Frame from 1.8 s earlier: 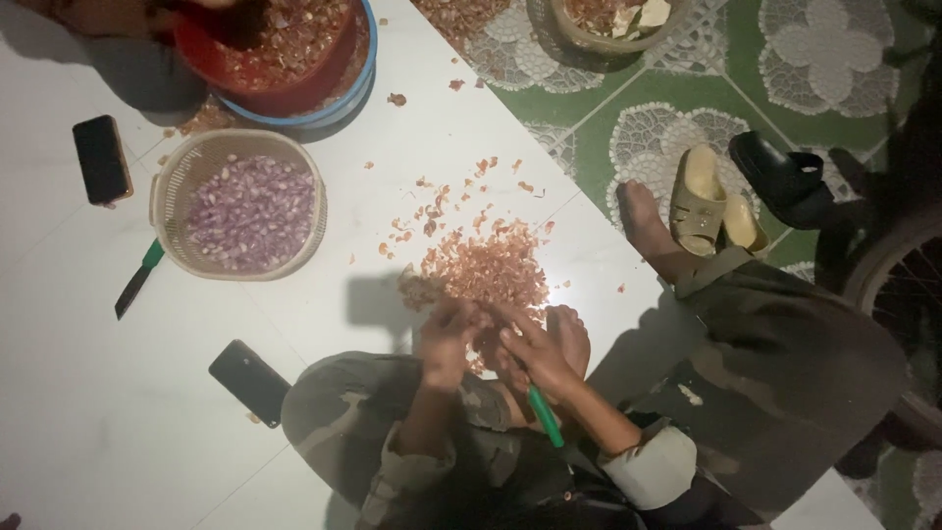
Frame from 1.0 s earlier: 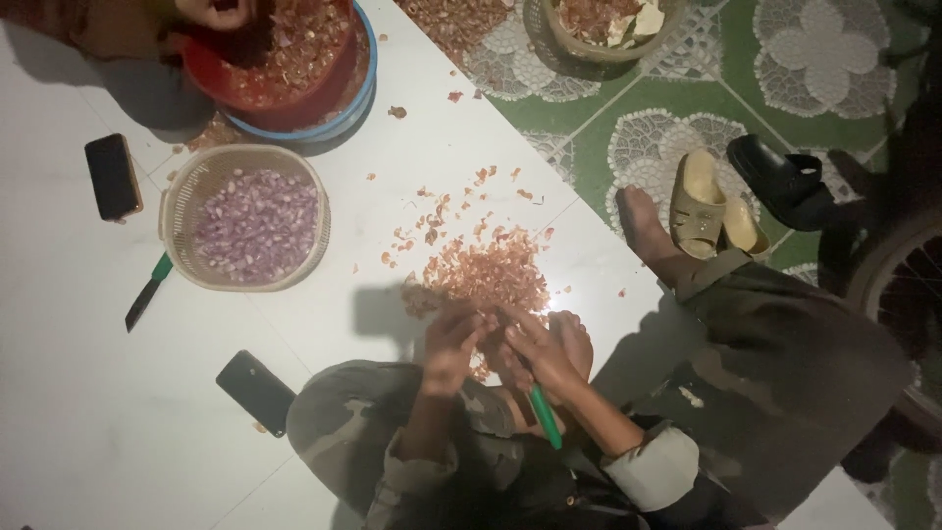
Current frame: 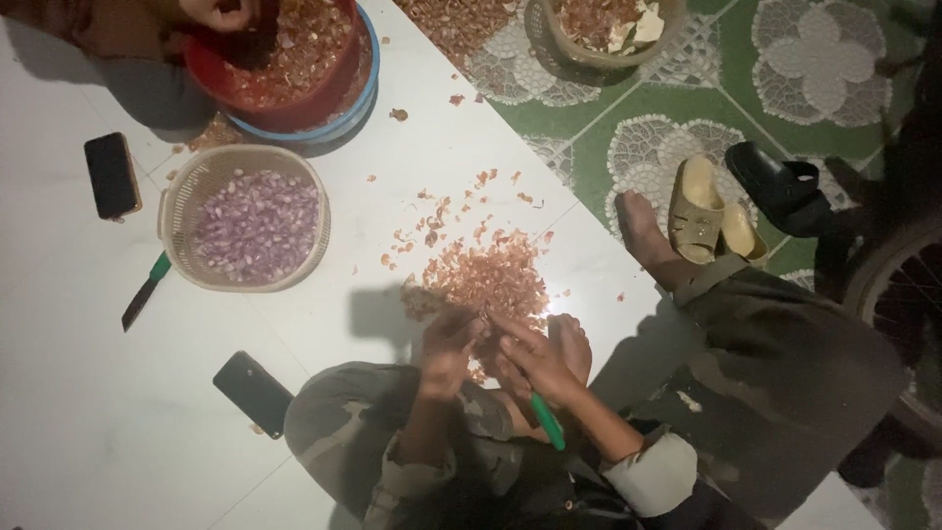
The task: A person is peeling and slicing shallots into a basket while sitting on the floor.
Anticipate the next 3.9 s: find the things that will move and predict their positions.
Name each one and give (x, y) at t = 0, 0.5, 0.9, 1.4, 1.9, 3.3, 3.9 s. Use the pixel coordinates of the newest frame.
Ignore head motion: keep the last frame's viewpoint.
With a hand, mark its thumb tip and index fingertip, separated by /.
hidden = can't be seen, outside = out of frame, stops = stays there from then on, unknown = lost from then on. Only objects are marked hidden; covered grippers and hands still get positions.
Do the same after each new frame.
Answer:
small shallot: (481, 321) (481, 319) (482, 318) (480, 315) (481, 314) (305, 268) hidden
left hand: (482, 322)/(479, 305) (469, 337)/(476, 306) (482, 323)/(478, 305) (481, 317)/(480, 307) (480, 315)/(480, 306) (327, 266)/(314, 270) (395, 203)/(398, 194)
right hand: (504, 339)/(489, 315) (502, 341)/(488, 315) (504, 339)/(490, 314) (504, 339)/(489, 315) (507, 335)/(494, 309) (505, 333)/(504, 308) (528, 332)/(527, 315)

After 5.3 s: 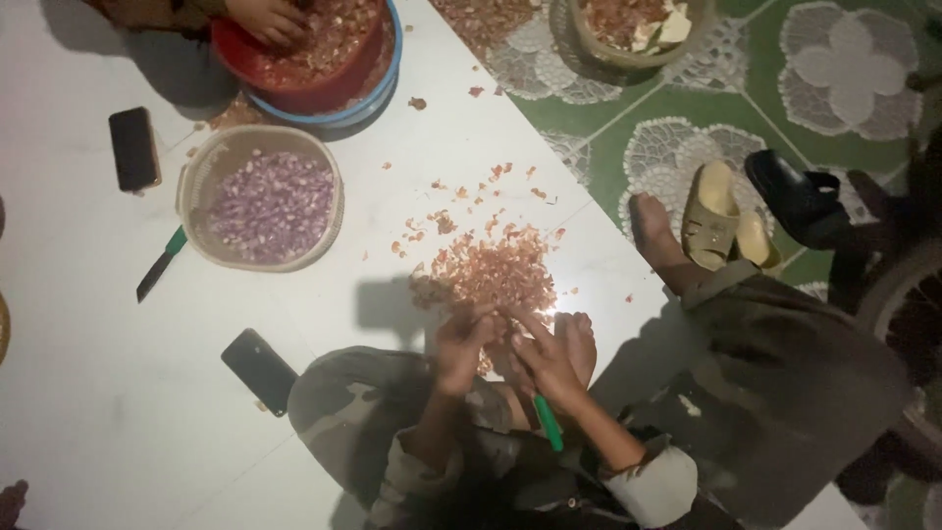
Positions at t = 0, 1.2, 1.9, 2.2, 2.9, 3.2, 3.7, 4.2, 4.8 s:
left hand: (488, 314)/(492, 304) (482, 315)/(482, 312) (488, 318)/(491, 310) (488, 319)/(489, 303) (488, 319)/(484, 312) (490, 323)/(484, 313) (485, 320)/(484, 318) (484, 321)/(488, 323) (487, 320)/(477, 322)

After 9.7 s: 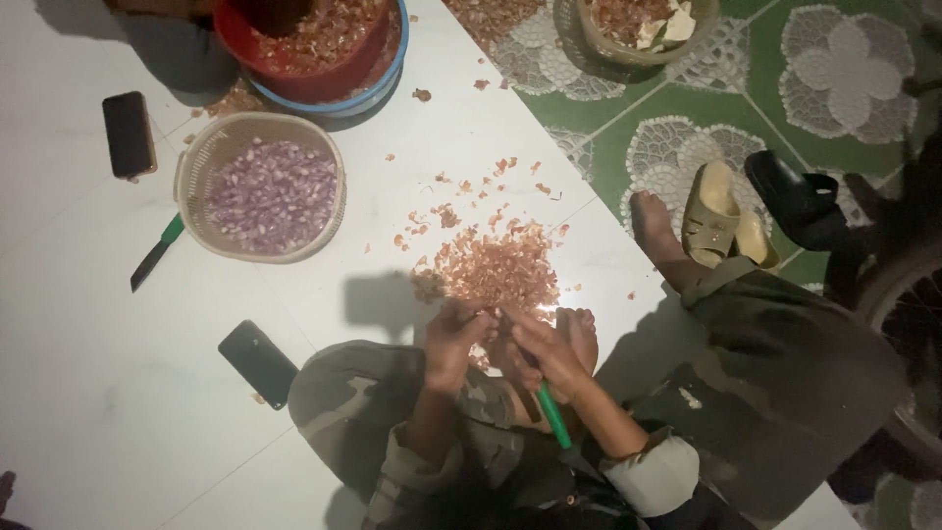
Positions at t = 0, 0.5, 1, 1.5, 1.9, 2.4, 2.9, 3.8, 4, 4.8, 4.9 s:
green-handled knife: (542, 386) (539, 373) (562, 359) (572, 356) (575, 352) (586, 350) (589, 348) (602, 267) (589, 275) (593, 309) (593, 309)
pile of shallot peels: (493, 266) (493, 266) (492, 277) (492, 264) (492, 254) (482, 255) (479, 244) stops
small shallot: (492, 314) (349, 255) hidden hidden hidden hidden hidden hidden hidden hidden hidden
left hand: (487, 316)/(482, 304) (365, 271)/(355, 256) (525, 312)/(524, 265) (480, 250)/(474, 261) (487, 268)/(480, 271) (555, 293)/(556, 284) (518, 376)/(540, 341) (428, 253)/(419, 247) (416, 266)/(421, 245) (432, 239)/(415, 229) (425, 242)/(401, 216)
right hand: (516, 330)/(504, 309) (524, 315)/(523, 297) (573, 294)/(572, 276) (586, 292)/(584, 275) (591, 292)/(587, 275) (610, 287)/(607, 270) (614, 287)/(610, 269) (592, 253)/(615, 220) (580, 277)/(594, 232) (601, 156)/(610, 136) (605, 126)/(618, 102)

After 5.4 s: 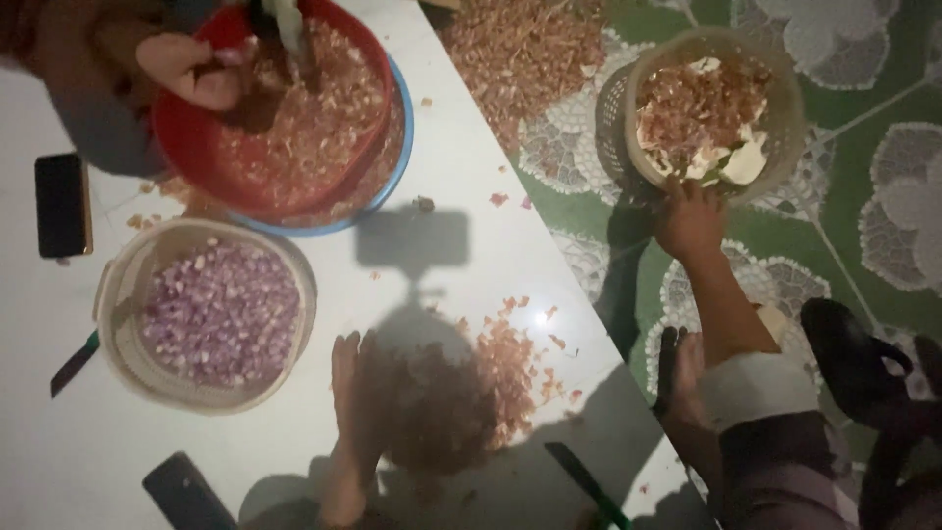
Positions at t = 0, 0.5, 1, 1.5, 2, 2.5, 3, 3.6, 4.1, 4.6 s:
beige basket of peel scraps: (712, 115) (667, 234) stops
pile of shallot peels: (468, 386) (468, 386) (461, 399) (444, 387) (447, 374) (442, 382) (438, 361) (452, 364) (454, 380) (448, 374)
left hand: (409, 379)/(368, 336) (388, 399)/(381, 388) (455, 401)/(418, 384) (478, 416)/(433, 382) (455, 362)/(444, 351) (491, 433)/(425, 415) (453, 362)/(406, 348) (457, 370)/(414, 340) (447, 334)/(426, 295) (414, 370)/(378, 323)
right hand: (660, 211)/(669, 177) (588, 308)/(603, 275) (480, 466)/(458, 366) (452, 435)/(446, 408) (442, 397)/(445, 397) (566, 277)/(585, 282) (684, 220)/(689, 208) (480, 342)/(486, 288) (470, 296)/(474, 240) (440, 329)/(427, 274)

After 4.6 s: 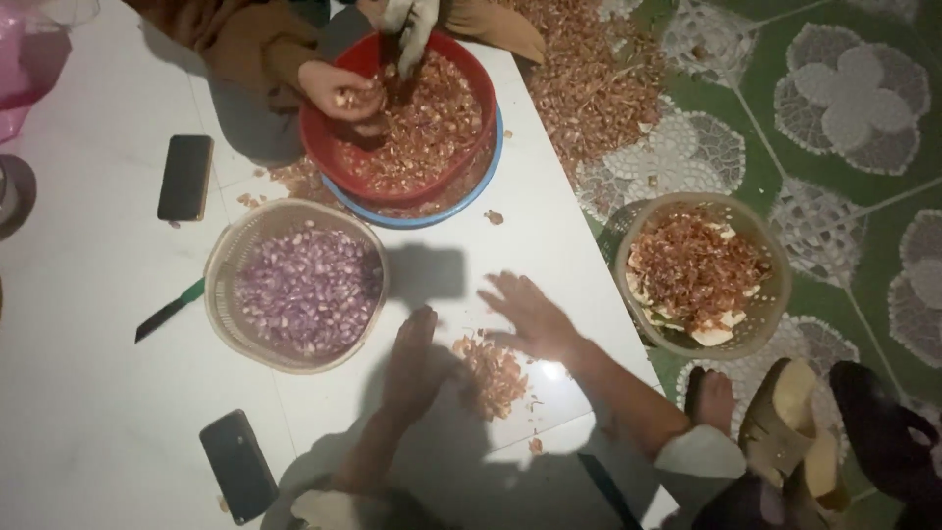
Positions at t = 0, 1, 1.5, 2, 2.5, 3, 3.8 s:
pile of shallot peels: (490, 374) (481, 395) (467, 377) (677, 276) (693, 262) stops
left hand: (459, 366)/(434, 317) (495, 384)/(467, 339) (439, 362)/(410, 338) (530, 368)/(496, 332) (508, 437)/(512, 427) (580, 365)/(583, 358) (402, 455)/(410, 437)
right hand: (488, 332)/(484, 280) (475, 438)/(470, 389) (469, 383)/(465, 378) (658, 269)/(667, 262) (710, 274)/(703, 276) (729, 283)/(730, 279) (662, 377)/(665, 361)

